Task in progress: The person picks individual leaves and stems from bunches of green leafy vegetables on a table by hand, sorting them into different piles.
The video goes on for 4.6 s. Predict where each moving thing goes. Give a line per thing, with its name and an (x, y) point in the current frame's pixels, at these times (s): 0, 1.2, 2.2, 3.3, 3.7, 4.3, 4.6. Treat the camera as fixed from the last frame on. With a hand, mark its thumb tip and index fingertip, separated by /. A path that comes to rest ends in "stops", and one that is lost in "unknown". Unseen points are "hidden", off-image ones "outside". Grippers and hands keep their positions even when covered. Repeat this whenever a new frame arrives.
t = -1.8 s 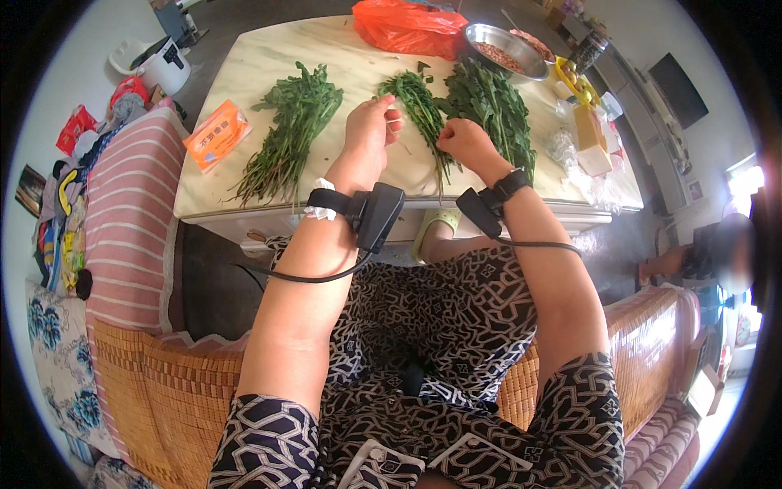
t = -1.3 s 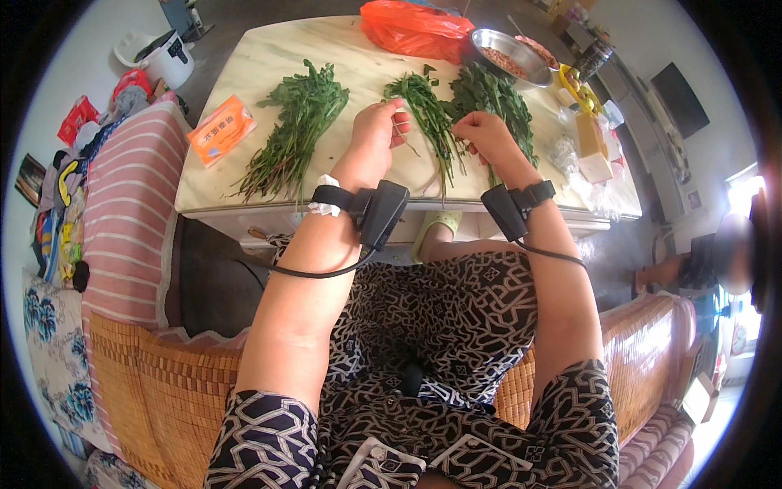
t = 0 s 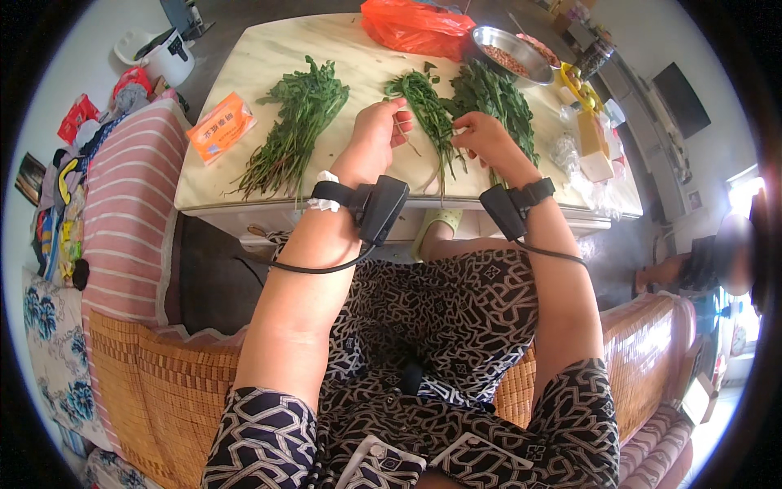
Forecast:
thin green vegetable stem: (400, 127) (410, 114) hidden hidden hidden hidden hidden
small bunch of leafy green stems: hidden hidden hidden hidden hidden (445, 133) (419, 133)
left hand: (395, 103)/(404, 102) (403, 97)/(409, 91) (302, 109)/(304, 100) (352, 100)/(345, 96) (396, 102)/(397, 103) (397, 109)/(402, 110) (400, 109)/(409, 114)
right hand: (456, 139)/(457, 134) (428, 135)/(435, 137) (437, 127)/(437, 130) (458, 139)/(460, 141) (439, 150)/(442, 147) (440, 128)/(445, 129) (420, 130)/(425, 132)

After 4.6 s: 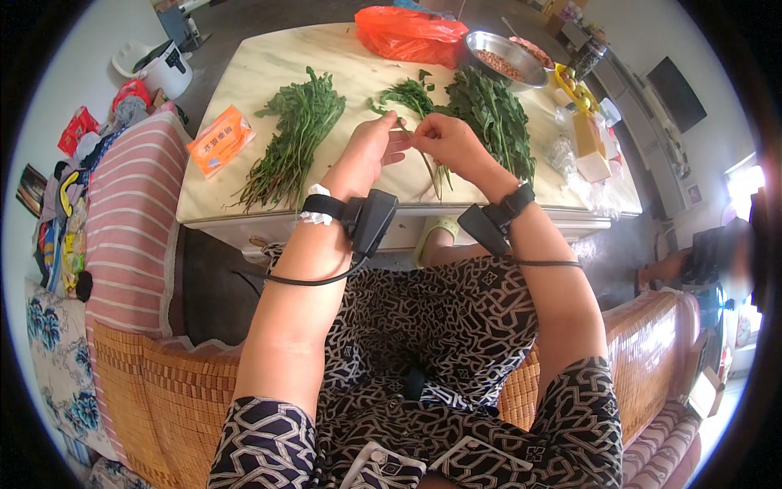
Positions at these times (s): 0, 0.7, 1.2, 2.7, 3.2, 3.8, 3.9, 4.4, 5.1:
small bunch of leafy green stems: (415, 142) (378, 125) (378, 125) (390, 124) (394, 128) (385, 126) (385, 126) (388, 127) (399, 132)
left hand: (396, 118)/(405, 123) (381, 108)/(389, 111) (381, 107)/(389, 109) (389, 108)/(399, 110) (392, 108)/(403, 108) (382, 110)/(390, 111) (382, 110)/(391, 111) (384, 111)/(393, 111) (397, 117)/(406, 121)
right hand: (416, 139)/(421, 141) (440, 149)/(448, 148) (452, 126)/(457, 129) (440, 135)/(437, 133) (411, 148)/(411, 146) (455, 149)/(460, 150) (453, 152)/(460, 153) (436, 149)/(446, 147) (430, 116)/(433, 121)

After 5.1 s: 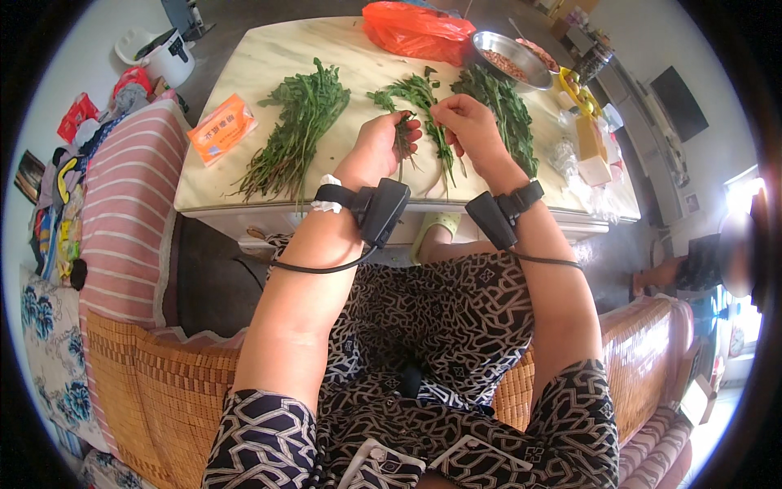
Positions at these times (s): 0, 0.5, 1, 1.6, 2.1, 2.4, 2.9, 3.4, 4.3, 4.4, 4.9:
left hand: (401, 112)/(410, 116) (393, 103)/(407, 105) (386, 103)/(398, 105) (386, 104)/(396, 106) (391, 105)/(399, 107) (390, 105)/(399, 108) (397, 110)/(406, 113) (398, 113)/(409, 116) (391, 108)/(401, 109) (391, 108)/(401, 109) (398, 111)/(407, 114)
right hand: (435, 113)/(437, 118) (420, 136)/(427, 141) (447, 139)/(452, 145) (439, 147)/(449, 145) (451, 137)/(456, 145) (449, 141)/(452, 146) (457, 120)/(452, 125) (432, 127)/(430, 129) (447, 148)/(454, 151) (445, 151)/(453, 152) (444, 131)/(452, 134)

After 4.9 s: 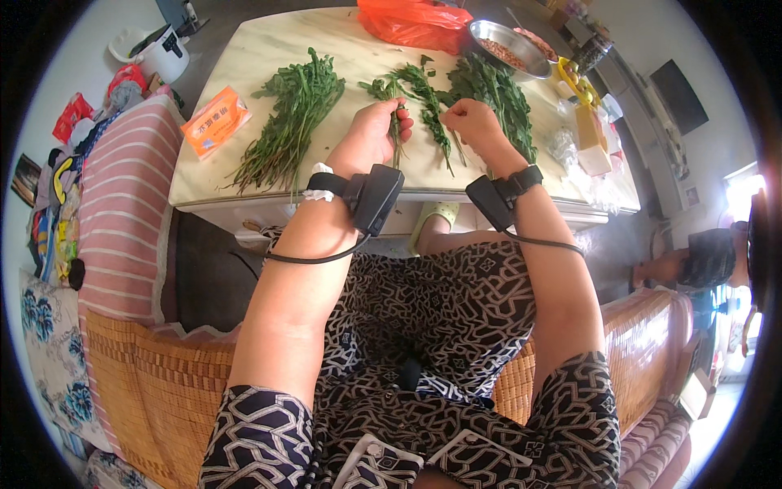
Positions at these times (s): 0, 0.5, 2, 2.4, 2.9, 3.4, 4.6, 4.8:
small bunch of leafy green stems: (395, 121) (400, 121) (297, 106) hidden hidden hidden hidden hidden
leafy green sprig: hidden hidden (433, 109) (433, 109) (433, 109) (447, 106) (318, 68) (308, 87)
left hand: (395, 99)/(404, 103) (403, 102)/(413, 106) (302, 111)/(291, 106) (302, 114)/(289, 103) (341, 93)/(331, 88) (403, 108)/(402, 106) (322, 91)/(315, 88) (304, 105)/(295, 97)
right hand: (442, 119)/(450, 122) (414, 117)/(419, 121) (435, 117)/(437, 124) (453, 117)/(455, 125) (446, 146)/(458, 153) (455, 120)/(458, 125) (421, 132)/(421, 133) (427, 133)/(426, 136)

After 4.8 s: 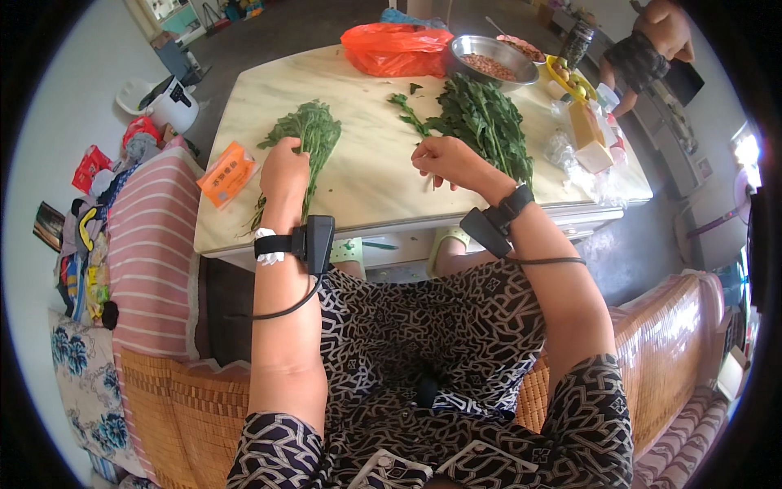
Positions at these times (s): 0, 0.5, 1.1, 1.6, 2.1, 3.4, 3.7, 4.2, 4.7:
long green stem with sparse leaves: (420, 126) (420, 126) (411, 145) (377, 139) (365, 135) (392, 143) (387, 141) (340, 116) (310, 127)
slender green shoot: (415, 133) (415, 133) (415, 133) (415, 133) (415, 133) (404, 171) (398, 172) (349, 141) hidden
left hand: (304, 152)/(295, 145) (304, 167)/(297, 164) (385, 138)/(388, 134) (387, 145)/(387, 143) (383, 134)/(388, 131) (403, 147)/(407, 151) (399, 151)/(405, 153) (342, 121)/(353, 116) (287, 147)/(292, 149)
right hand: (419, 164)/(420, 166) (436, 156)/(438, 162) (430, 173)/(441, 178) (418, 151)/(421, 156) (434, 161)/(444, 162) (408, 170)/(414, 171) (407, 167)/(412, 169) (414, 157)/(415, 160) (415, 158)/(417, 161)

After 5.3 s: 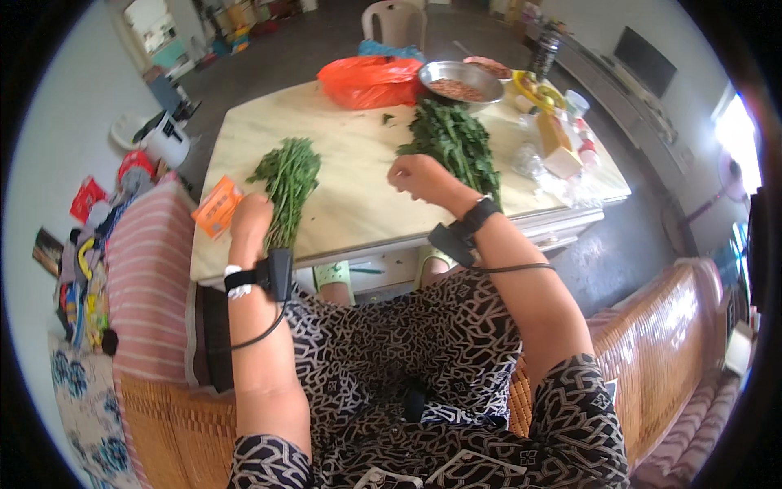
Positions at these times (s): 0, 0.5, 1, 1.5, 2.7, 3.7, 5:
left hand: (271, 202)/(267, 209) (265, 206)/(273, 208) (308, 268)/(319, 282) (309, 275)/(319, 286) (328, 274)/(339, 285) (312, 278)/(323, 285) (390, 152)/(400, 151)
right hand: (396, 179)/(397, 182) (383, 181)/(384, 178) (377, 174)/(378, 172) (393, 156)/(393, 155) (390, 157)/(389, 155) (396, 158)/(391, 156) (465, 168)/(465, 166)

